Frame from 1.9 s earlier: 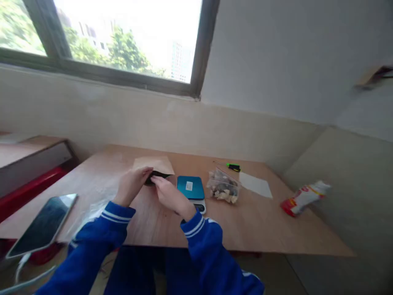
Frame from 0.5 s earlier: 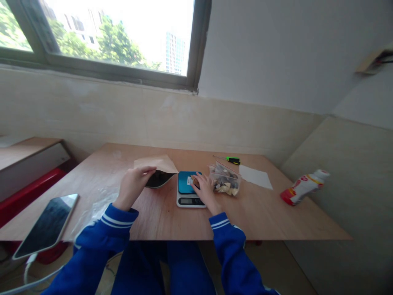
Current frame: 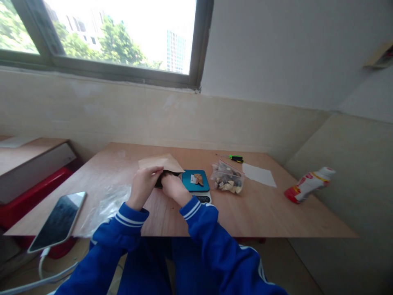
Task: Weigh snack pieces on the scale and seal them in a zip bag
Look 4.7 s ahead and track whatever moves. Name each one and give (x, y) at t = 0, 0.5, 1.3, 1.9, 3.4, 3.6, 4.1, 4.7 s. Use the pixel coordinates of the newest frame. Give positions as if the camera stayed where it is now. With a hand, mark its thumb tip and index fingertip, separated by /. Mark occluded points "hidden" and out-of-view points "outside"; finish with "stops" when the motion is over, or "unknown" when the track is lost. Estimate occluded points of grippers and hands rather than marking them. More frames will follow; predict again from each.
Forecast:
brown snack pieces: (198, 179) (198, 179) (190, 181) (194, 179) stops
left hand: (161, 169)/(163, 167) (161, 172)/(163, 171) (158, 170)/(160, 168) (158, 173)/(160, 171) (157, 174)/(159, 171) (155, 173)/(157, 171) (156, 174)/(157, 171) (159, 179)/(160, 176)

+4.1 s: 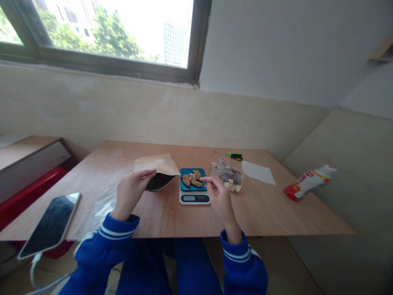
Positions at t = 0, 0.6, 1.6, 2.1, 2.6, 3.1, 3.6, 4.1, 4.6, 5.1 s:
clear zip bag with red seal: hidden hidden (112, 211) (112, 211) (114, 210) (148, 202) (179, 188) (193, 191) (174, 185) (174, 184)
left hand: (153, 173)/(154, 170) (156, 179)/(157, 176) (134, 201)/(133, 194) (130, 203)/(131, 203) (138, 208)/(137, 210) (158, 204)/(155, 200) (178, 203)/(178, 193) (182, 205)/(181, 194) (171, 188)/(169, 182) (171, 188)/(169, 184)
right hand: (207, 183)/(199, 182) (160, 194)/(153, 187) (181, 212)/(174, 207) (173, 214)/(165, 211) (167, 215)/(157, 213) (167, 200)/(161, 201) (185, 198)/(181, 196) (191, 198)/(191, 200) (205, 186)/(198, 185) (198, 183)/(197, 180)

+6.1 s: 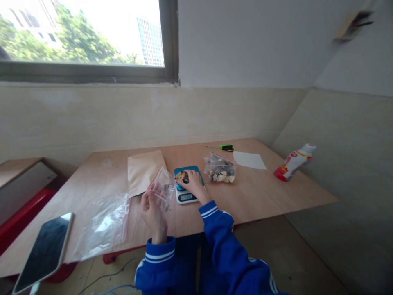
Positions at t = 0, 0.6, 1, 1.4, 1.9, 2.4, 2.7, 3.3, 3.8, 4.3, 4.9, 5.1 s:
clear zip bag with red seal: (162, 188) (163, 191) (163, 192) (172, 195) (184, 198) (187, 200) (186, 205) (190, 204) stops
brown snack pieces: (183, 177) (190, 168) (161, 185) (172, 197) (186, 201) (184, 205) (183, 208) (187, 207) stops
left hand: (150, 191)/(153, 187) (152, 192)/(155, 187) (153, 192)/(156, 189) (156, 190)/(165, 185) (157, 195)/(173, 189) (168, 194)/(173, 194) (156, 197)/(164, 201) (168, 195)/(170, 197) (171, 195)/(171, 197) (177, 197)/(178, 196) (173, 195)/(174, 196) (174, 195)/(175, 197)
right hand: (180, 181)/(184, 172) (184, 172)/(190, 163) (166, 189)/(167, 165) (181, 178)/(177, 169) (199, 178)/(201, 184) (200, 188)/(196, 187) (206, 189)/(202, 190) (215, 187)/(207, 191) (217, 187)/(210, 190) (206, 191)/(204, 191) stops

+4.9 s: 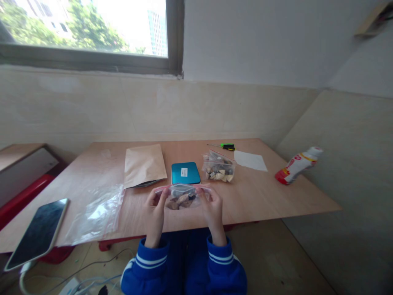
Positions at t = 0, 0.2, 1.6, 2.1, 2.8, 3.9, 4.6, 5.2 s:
brown snack pieces: (181, 201) (181, 202) (182, 205) (183, 209) (181, 207) (180, 205) stops
left hand: (167, 189)/(169, 190) (167, 189)/(169, 191) (172, 194)/(172, 194) (178, 198)/(178, 197) (179, 194)/(178, 194) (175, 194)/(174, 191) (177, 193)/(176, 195) (173, 194)/(173, 194)
right hand: (197, 188)/(195, 189) (198, 187)/(196, 188) (193, 191)/(191, 195) (186, 197)/(184, 197) (184, 193)/(183, 193) stops

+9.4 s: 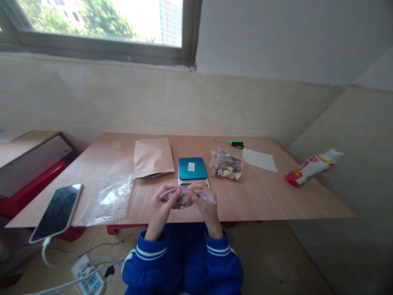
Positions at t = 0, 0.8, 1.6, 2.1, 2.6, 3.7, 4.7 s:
clear zip bag with red seal: (185, 197) (185, 196) (187, 198) (188, 198) (186, 198) (180, 203) (180, 191)
brown snack pieces: (184, 201) (184, 200) (186, 201) (188, 200) (185, 201) (179, 207) (179, 197)
left hand: (181, 190)/(180, 191) (180, 189)/(179, 190) (183, 193)/(183, 190) (186, 193)/(186, 191) (183, 193)/(182, 191) (164, 187)/(170, 194) (153, 179)/(162, 181)
right hand: (189, 190)/(188, 190) (188, 189)/(187, 189) (191, 191)/(192, 191) (197, 186)/(194, 193) (189, 189)/(187, 192) (191, 189)/(188, 196) (191, 197)/(191, 188)

